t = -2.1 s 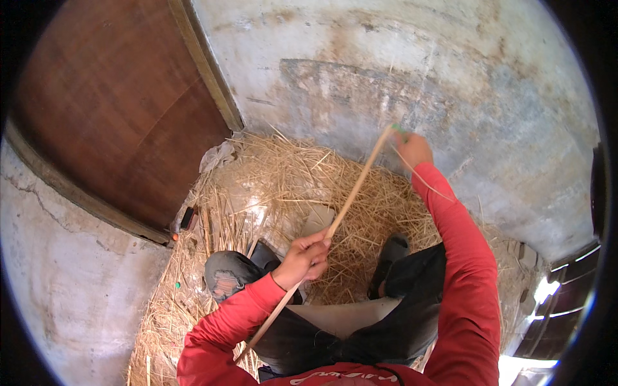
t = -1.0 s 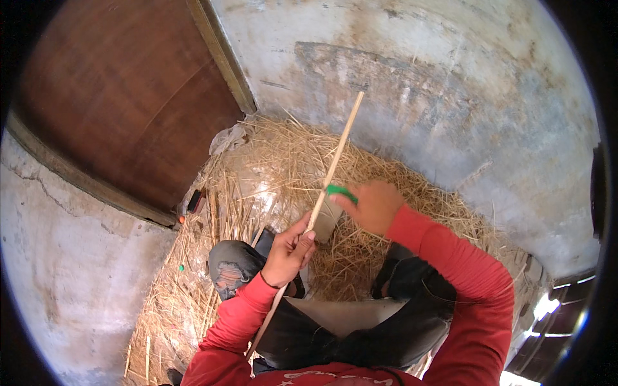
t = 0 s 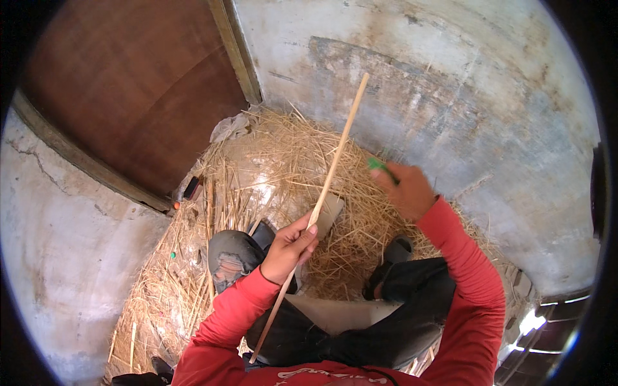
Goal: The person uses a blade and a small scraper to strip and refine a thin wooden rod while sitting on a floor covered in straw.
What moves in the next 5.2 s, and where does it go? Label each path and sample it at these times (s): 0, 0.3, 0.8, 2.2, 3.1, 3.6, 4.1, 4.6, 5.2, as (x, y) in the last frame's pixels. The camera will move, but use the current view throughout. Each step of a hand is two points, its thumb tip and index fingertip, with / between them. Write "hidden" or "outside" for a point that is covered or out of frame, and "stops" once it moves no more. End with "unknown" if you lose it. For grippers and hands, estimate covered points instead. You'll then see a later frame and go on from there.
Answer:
thin wooden rod: (315, 216) (312, 216) (307, 226) (307, 221) (302, 228) (313, 225) (308, 227) (312, 249) (322, 227)
green utility knife: (382, 169) (332, 214) (330, 220) (327, 216) (333, 195) (344, 197) (333, 212) (443, 139) (382, 153)
left hand: (316, 229)/(321, 209) (312, 225)/(320, 210) (308, 235)/(316, 217) (311, 226)/(313, 208) (309, 234)/(309, 218) (314, 234)/(320, 218) (308, 237)/(313, 221) (309, 259)/(318, 242) (316, 239)/(327, 223)
right hand: (377, 174)/(383, 179) (328, 221)/(344, 223) (330, 220)/(340, 223) (326, 221)/(346, 224) (335, 193)/(346, 198) (339, 204)/(355, 209) (330, 217)/(345, 220) (438, 138)/(440, 154) (365, 160)/(369, 164)

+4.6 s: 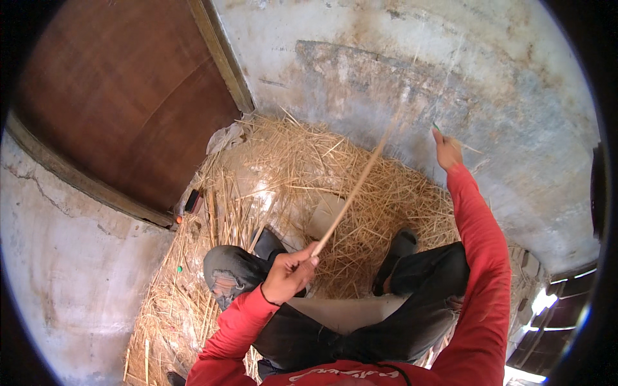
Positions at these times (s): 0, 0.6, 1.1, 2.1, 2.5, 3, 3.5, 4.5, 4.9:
thin wooden rod: (317, 251) (326, 228) (303, 221) (277, 211) (38, 234) (316, 194) (370, 166) (334, 171) (338, 176)
green utility knife: (437, 131) (378, 150) (347, 170) (322, 163) (343, 159) (371, 142) (411, 116) (351, 172) (353, 180)
left hand: (315, 261)/(322, 243) (320, 240)/(329, 224) (309, 230)/(304, 211) (277, 218)/(278, 203) unknown
right hand: (432, 131)/(436, 146) (362, 158)/(366, 162) (339, 186)/(349, 188) (310, 173)/(324, 171) (321, 173)/(334, 174) (351, 139)/(344, 150) (394, 114)/(386, 125) (341, 184)/(359, 185) (345, 186)/(361, 184)

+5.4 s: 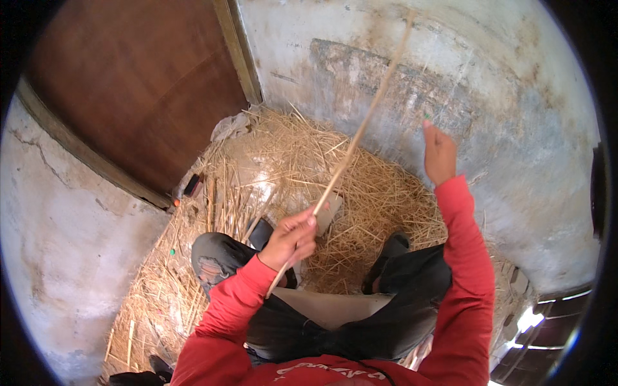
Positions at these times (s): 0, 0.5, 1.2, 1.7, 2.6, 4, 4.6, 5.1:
thin wooden rod: (349, 157) (361, 159) (358, 162) (369, 163) (344, 159) (344, 172) (360, 157) (348, 157)
green utility knife: (427, 119) (374, 163) (396, 168) (387, 164) (517, 162) (359, 176) (420, 132) (354, 190)
left hand: (312, 219)/(325, 204) (330, 219)/(335, 200) (330, 220)/(331, 201) (334, 224)/(336, 205) (320, 213)/(330, 198) (325, 213)/(334, 201) (328, 216)/(341, 203) (325, 214)/(333, 198)
right hand: (422, 126)/(421, 136) (363, 167)/(364, 154) (380, 177)/(381, 154) (366, 175)/(364, 169) (504, 142)/(508, 144) (354, 181)/(359, 183) (418, 137)/(415, 154) (350, 194)/(361, 197)

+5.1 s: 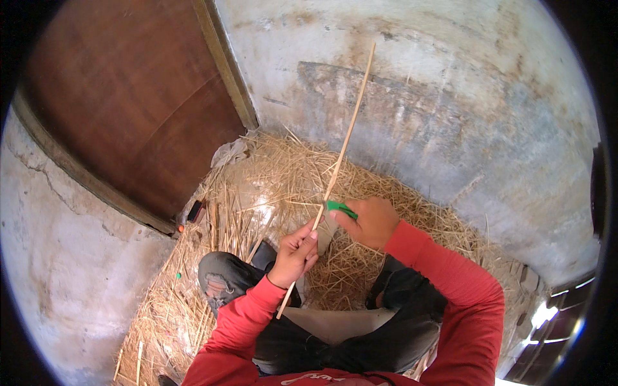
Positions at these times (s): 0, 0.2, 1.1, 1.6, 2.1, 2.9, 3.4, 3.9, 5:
thin wooden rod: (334, 178) (338, 186) (387, 220) (326, 177) (333, 192) (315, 220) (340, 245) (325, 233) (350, 252)
green utility knife: (342, 208) (354, 192) (386, 170) (401, 158) (354, 166) (349, 175) (423, 135) hidden (485, 149)
left hand: (315, 234)/(323, 218) (318, 239)/(323, 222) (332, 275)/(338, 260) (315, 231)/(316, 214) (318, 238)/(318, 215) (307, 239)/(315, 223) (328, 263)/(338, 245) (308, 254)/(327, 245) (329, 273)/(344, 263)
right hand: (338, 213)/(350, 215) (348, 197)/(359, 200) (476, 161)/(472, 174) (390, 165)/(390, 169) (338, 178)/(342, 181) (339, 182)/(358, 193) (423, 137)/(430, 150) (450, 148)/(451, 168) (475, 140)/(474, 144)

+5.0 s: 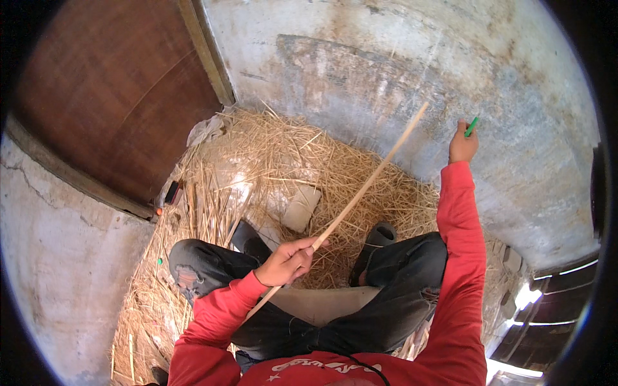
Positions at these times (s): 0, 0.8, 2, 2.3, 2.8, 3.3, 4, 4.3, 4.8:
thin wooden rod: (331, 229) (293, 197) (316, 198) (298, 194) (300, 201) (313, 221) (296, 191) (298, 197) (297, 218)
green utility knife: (471, 127) (316, 190) (341, 173) (347, 168) (322, 193) (375, 133) (360, 151) (313, 204) (333, 173)
left hand: (310, 251)/(325, 240) (283, 212)/(298, 199) (297, 230)/(316, 217) (286, 217)/(299, 201) (288, 226)/(301, 208) (302, 241)/(314, 223) (290, 215)/(297, 194) (295, 219)/(296, 198) (296, 233)/(300, 212)
right hand: (461, 118)/(460, 122) (316, 192)/(329, 192) (422, 129)/(421, 145) (339, 174)/(357, 183) (315, 205)/(329, 207) (372, 135)/(378, 145) (354, 158)/(362, 165) (310, 211)/(325, 208) (327, 179)/(337, 184)

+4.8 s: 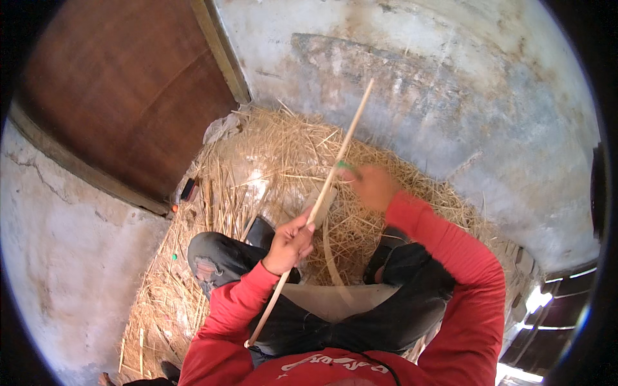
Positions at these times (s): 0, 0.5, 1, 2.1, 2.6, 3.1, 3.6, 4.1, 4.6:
thin wooden rod: (314, 213) (331, 210) (302, 190) (309, 198) (322, 211) (327, 198) (329, 188) (317, 194) (299, 202)
green utility knife: (349, 169) (457, 134) (349, 174) (326, 195) (380, 129) (448, 130) (375, 119) (349, 140) (322, 167)
left hand: (313, 228)/(317, 207) (315, 244)/(319, 220) (309, 210)/(314, 207) (307, 212)/(316, 204) (317, 228)/(327, 223) (311, 224)/(325, 218) (318, 216)/(330, 210) (312, 199)/(323, 201) (305, 197)/(313, 187)
right hand: (343, 175)/(353, 180) (449, 132)/(454, 143) (344, 184)/(357, 180) (323, 203)/(339, 205) (379, 130)/(385, 137) (438, 127)/(437, 136) (357, 127)/(361, 136) (330, 152)/(335, 160) (312, 175)/(321, 180)

